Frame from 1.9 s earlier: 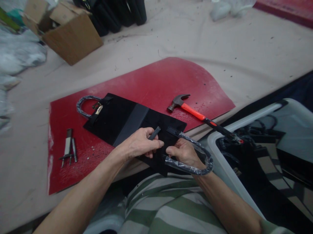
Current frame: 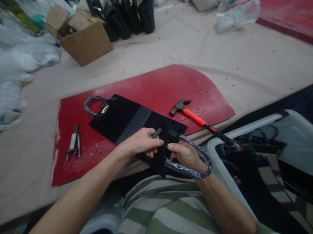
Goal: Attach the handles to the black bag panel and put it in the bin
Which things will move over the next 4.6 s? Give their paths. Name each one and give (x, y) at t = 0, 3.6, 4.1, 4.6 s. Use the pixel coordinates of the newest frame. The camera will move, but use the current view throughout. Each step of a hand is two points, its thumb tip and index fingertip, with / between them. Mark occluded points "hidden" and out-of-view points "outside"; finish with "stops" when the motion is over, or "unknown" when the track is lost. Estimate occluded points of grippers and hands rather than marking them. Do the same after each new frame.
black bag panel with handles: (136, 127) (146, 126) (138, 131) (138, 131)
flat gray metal punch: (156, 133) (160, 130) (151, 130) (149, 130)
left hand: (164, 143)/(159, 143) (165, 138)/(162, 141) (159, 136)/(156, 138) (157, 135)/(155, 137)

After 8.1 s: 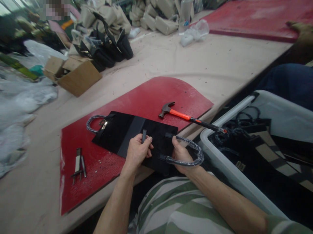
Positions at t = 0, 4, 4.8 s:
black bag panel with handles: (134, 137) (45, 73) (129, 142)
flat gray metal punch: (144, 136) (99, 149) (99, 149)
left hand: (152, 137)/(151, 141) (10, 109)/(27, 109) (108, 143)/(109, 144)

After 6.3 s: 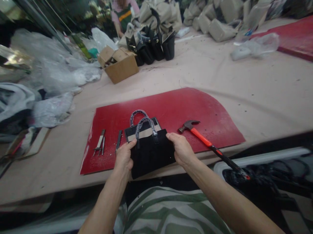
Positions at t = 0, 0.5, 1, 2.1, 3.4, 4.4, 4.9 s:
black bag panel with handles: (152, 150) (152, 150) (149, 133) (153, 134) (151, 135) (149, 130) (174, 136)
left hand: (137, 140)/(136, 138) (137, 140)/(136, 137) (133, 174)/(142, 171) (141, 173)/(147, 173) (139, 167)/(147, 170) unknown
right hand: (166, 136)/(167, 139) (166, 136)/(169, 141) (183, 145)/(185, 147) (182, 162)/(179, 167) (175, 159)/(176, 163) (171, 160)/(171, 164) unknown

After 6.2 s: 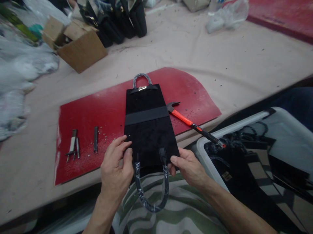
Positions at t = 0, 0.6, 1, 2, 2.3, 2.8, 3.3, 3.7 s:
left hand: (129, 150)/(131, 144) (170, 166)/(163, 133) (167, 156)/(162, 135) (168, 158)/(159, 130) (165, 157)/(159, 132) (168, 159)/(158, 131) (163, 159)/(160, 128) (164, 155)/(161, 131)
right hand: (170, 158)/(169, 162) (168, 156)/(162, 157) (164, 151)/(167, 156) (160, 145)/(158, 148) (157, 145)/(161, 152) (159, 147)/(157, 147) (157, 144)/(157, 148) (155, 143)/(155, 146)

